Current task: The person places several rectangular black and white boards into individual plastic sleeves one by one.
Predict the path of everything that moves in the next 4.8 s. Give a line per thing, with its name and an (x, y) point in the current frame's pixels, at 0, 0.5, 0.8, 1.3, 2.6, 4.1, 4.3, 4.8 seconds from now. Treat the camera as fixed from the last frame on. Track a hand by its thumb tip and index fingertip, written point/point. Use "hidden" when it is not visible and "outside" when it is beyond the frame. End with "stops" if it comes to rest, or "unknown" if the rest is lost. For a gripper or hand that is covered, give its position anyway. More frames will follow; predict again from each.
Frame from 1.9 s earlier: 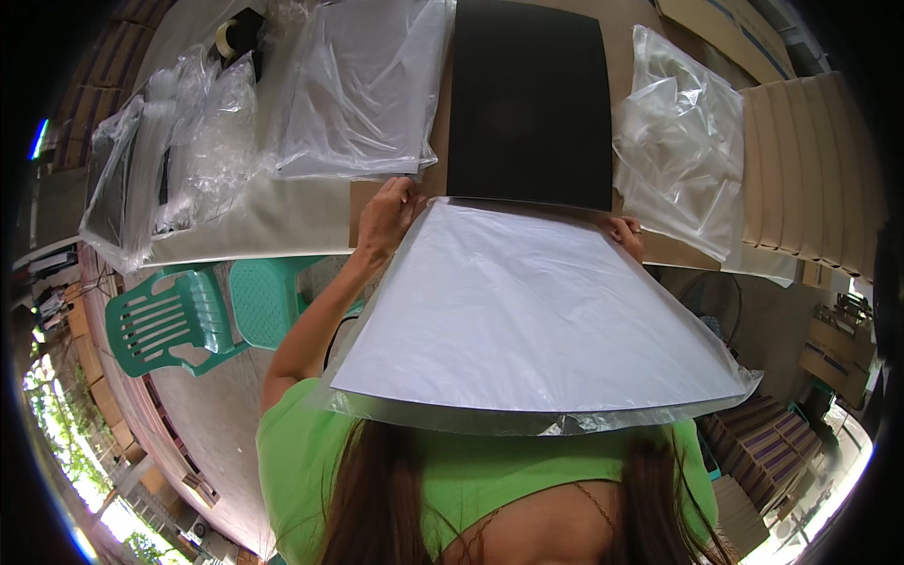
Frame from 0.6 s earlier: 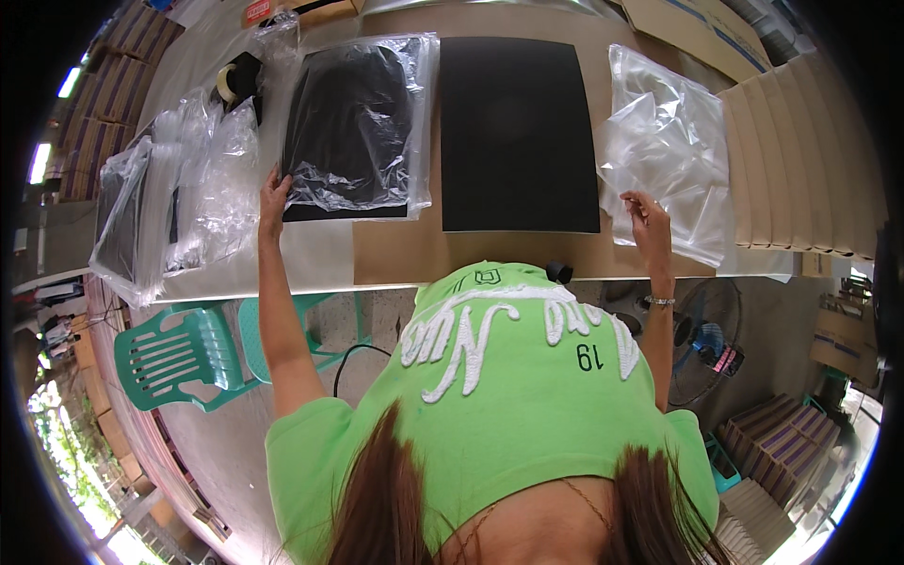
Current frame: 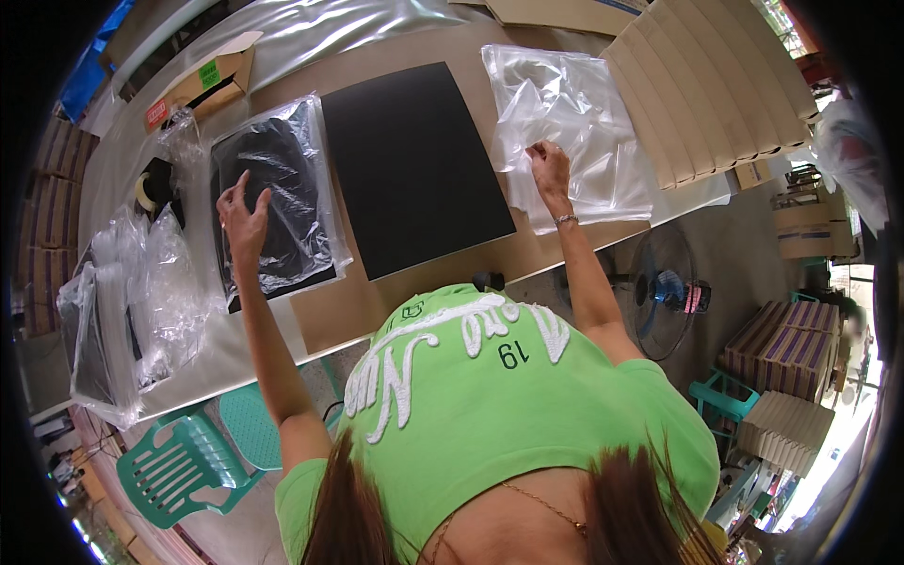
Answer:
clear plastic sleeve: (565, 138) (548, 139) (515, 163) (492, 172) (465, 166) (417, 199) (423, 206) (457, 167)
left hand: (267, 191)/(245, 173) (459, 183)/(452, 161) (495, 200)/(470, 175) (447, 184)/(447, 177) (359, 166)/(375, 165) (388, 178)/(387, 174) (412, 181)/(405, 182) (341, 178)/(339, 170)
right hand: (529, 149)/(534, 149) (522, 140)/(522, 141) (491, 145)/(487, 147) (496, 135)/(489, 137) (589, 133)/(587, 130) (440, 172)/(419, 127) (430, 184)/(402, 164) (579, 105)/(567, 95)

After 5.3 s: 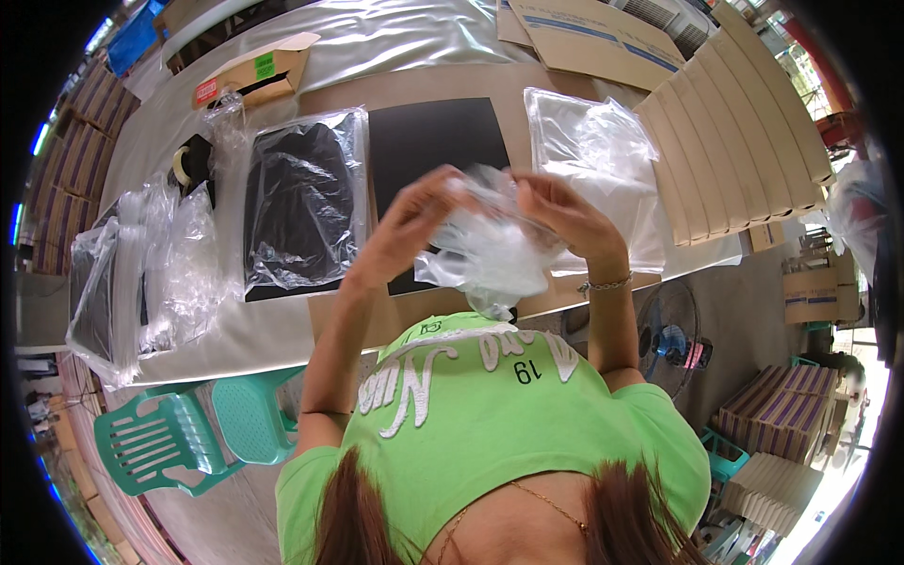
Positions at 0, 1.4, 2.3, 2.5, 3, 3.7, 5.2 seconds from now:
black and white board: (441, 158) (441, 158) (441, 158) (441, 158) (462, 200) (469, 273) (455, 373)
clear plastic sleeve: (487, 243) (486, 222) (463, 302) (467, 299) (467, 258) (467, 360) (463, 398)
left hand: (451, 196)/(464, 185) (325, 234)/(387, 227) (375, 322)/(388, 270) (381, 324)/(390, 274) (342, 275)/(356, 242) (246, 348)/(225, 289) (344, 328)/(352, 312)
right hand: (522, 203)/(506, 208) (632, 196)/(605, 177) (548, 284)/(539, 247) (549, 282)/(542, 244) (594, 240)/(584, 206) (721, 256)/(730, 224) (581, 329)/(558, 294)

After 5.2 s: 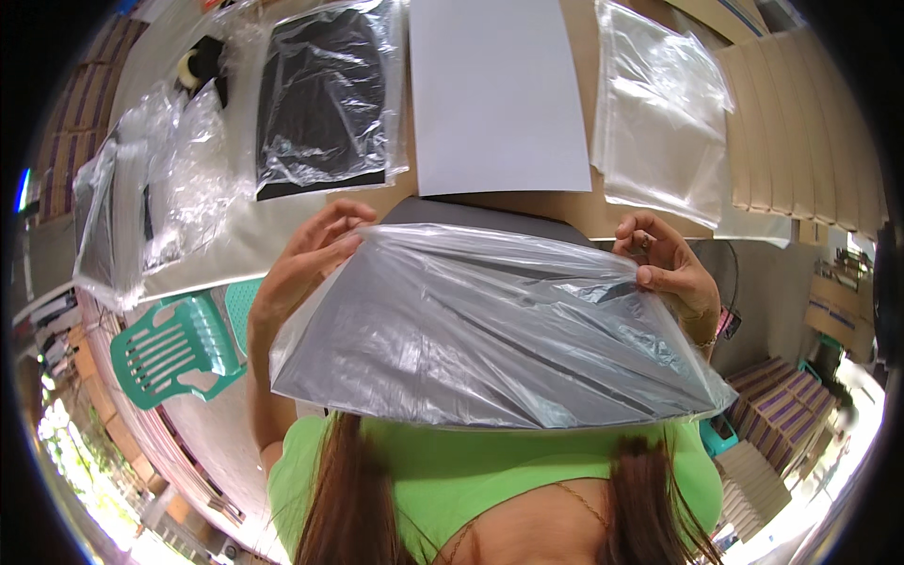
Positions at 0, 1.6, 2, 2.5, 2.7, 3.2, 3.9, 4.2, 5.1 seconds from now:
black and white board: (492, 314) (498, 317) (448, 91) (323, 100) stops
clear plastic sleeve: (492, 328) (499, 319) (449, 95) (326, 100) (326, 100) (330, 91) stops
clear plastic sleeve: (664, 119) (664, 119) (664, 119) (664, 119) (664, 119) (664, 119) (668, 109) (644, 102) (572, 115)
left hand: (360, 236)/(371, 217) (400, 221)/(404, 202) (378, 175)/(380, 168) (259, 134)/(259, 122) (266, 131)/(263, 122) (268, 87)/(263, 81) (450, 56)/(455, 39) (601, 118)/(579, 58) (443, 74)/(453, 84)
right hand: (642, 280)/(620, 229) (573, 225)/(571, 211) (560, 180)/(563, 170) (604, 155)/(600, 148) (622, 155)/(618, 147) (633, 134)/(637, 132) (675, 75)/(678, 78) (641, 51)/(642, 27) (694, 62)/(672, 76)

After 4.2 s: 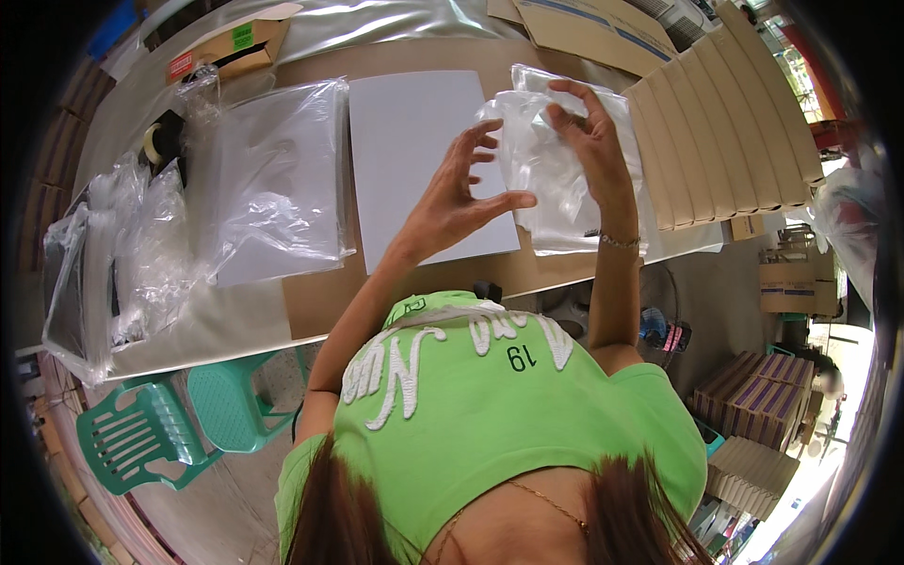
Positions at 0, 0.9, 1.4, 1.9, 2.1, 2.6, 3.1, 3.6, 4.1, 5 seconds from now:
clear plastic sleeve: (548, 162) (490, 186) (497, 201) (546, 190) (539, 193) (555, 206) (551, 222) (508, 270) (475, 214) (448, 224)
left hand: (517, 182)/(496, 132) (383, 161)/(391, 169) (424, 170)/(417, 152) (504, 255)/(499, 235) (421, 217)/(426, 217) (467, 227)/(473, 226) (450, 209)/(460, 216) (477, 232)/(475, 230) (372, 165)/(365, 166) (332, 196)/(360, 184)
right hand: (548, 115)/(548, 92) (593, 114)/(576, 131) (550, 133)/(582, 96) (594, 90)/(570, 105) (662, 116)/(644, 126) (677, 165)/(655, 168) (658, 173)/(665, 177) (488, 232)/(473, 211) (565, 153)/(556, 147) (573, 186)/(552, 171)

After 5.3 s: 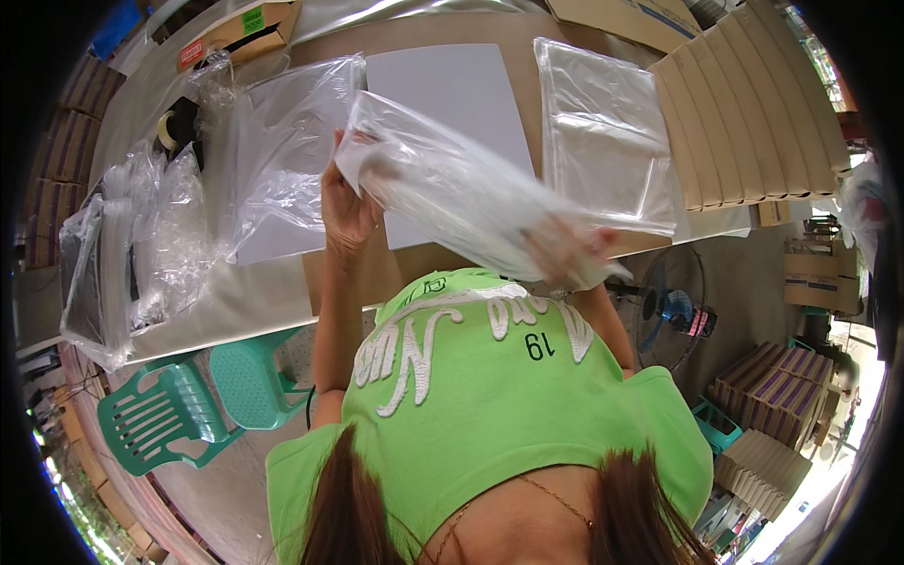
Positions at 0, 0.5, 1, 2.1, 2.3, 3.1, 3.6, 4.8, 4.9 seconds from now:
black and white board: (452, 116) (452, 116) (454, 147) (432, 154) (445, 221) (431, 208) (551, 218) (494, 367) (493, 367)
clear plastic sleeve: (473, 195) (482, 187) (463, 252) (437, 242) (435, 220) (454, 294) (524, 275) (497, 374) (496, 374)
left hand: (333, 158)/(370, 138) (366, 197)/(368, 172) (370, 272)/(384, 228) (207, 240)/(188, 180) (241, 345)/(209, 253) (260, 368)/(235, 307) (276, 329)/(298, 247) (368, 266)/(364, 244) (367, 267)/(365, 246)
right hand: (585, 218)/(548, 220) (625, 206)/(580, 180) (554, 232)/(555, 201) (758, 206)/(776, 172) (758, 234)/(768, 202) (716, 260)/(727, 238) (703, 265)/(708, 233) (551, 251)/(549, 227) (545, 249)/(546, 227)

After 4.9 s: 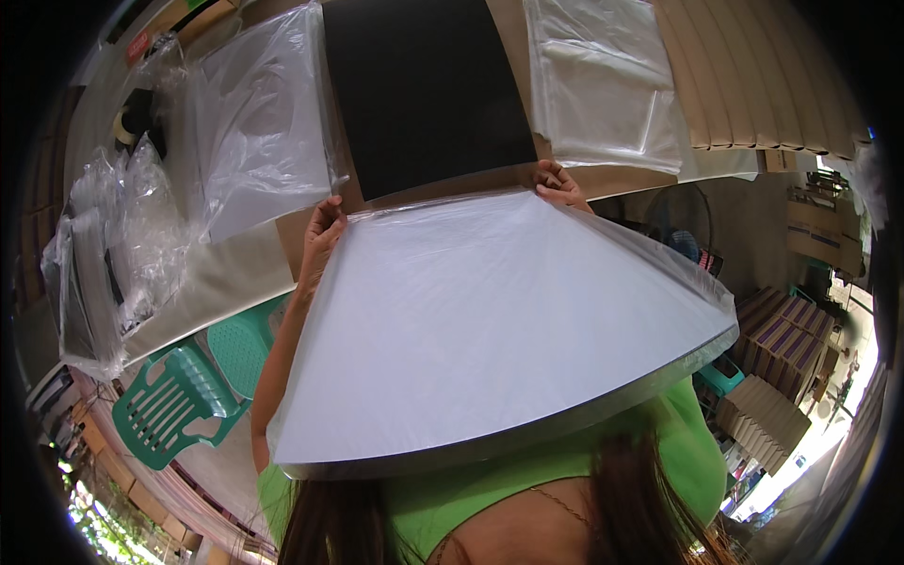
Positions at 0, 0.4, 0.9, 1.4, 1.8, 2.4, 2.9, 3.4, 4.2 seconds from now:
black and white board: (487, 322) (491, 322) (410, 157) (275, 82) (252, 122) (244, 120) (254, 115) stops
clear plastic sleeve: (492, 328) (494, 328) (411, 157) (281, 80) (256, 118) (249, 119) (258, 112) stops
clear plastic sleeve: (602, 85) (602, 85) (602, 85) (602, 85) (602, 85) (602, 85) (614, 74) stops
left hand: (344, 222)/(340, 200) (352, 220)/(363, 201) (355, 212)/(356, 192) (210, 160)/(206, 146) (221, 165)/(198, 160) (317, 121)/(305, 88) (312, 116)/(301, 85) (338, 93)/(320, 67) (429, 84)/(424, 48)
right hand: (539, 187)/(539, 163) (537, 182)/(533, 164) (521, 184)/(516, 176) (435, 122)/(428, 110) (518, 124)/(511, 117) (519, 112)/(515, 106) (599, 89)/(602, 89) (596, 79)/(596, 88) (601, 56)/(601, 66)

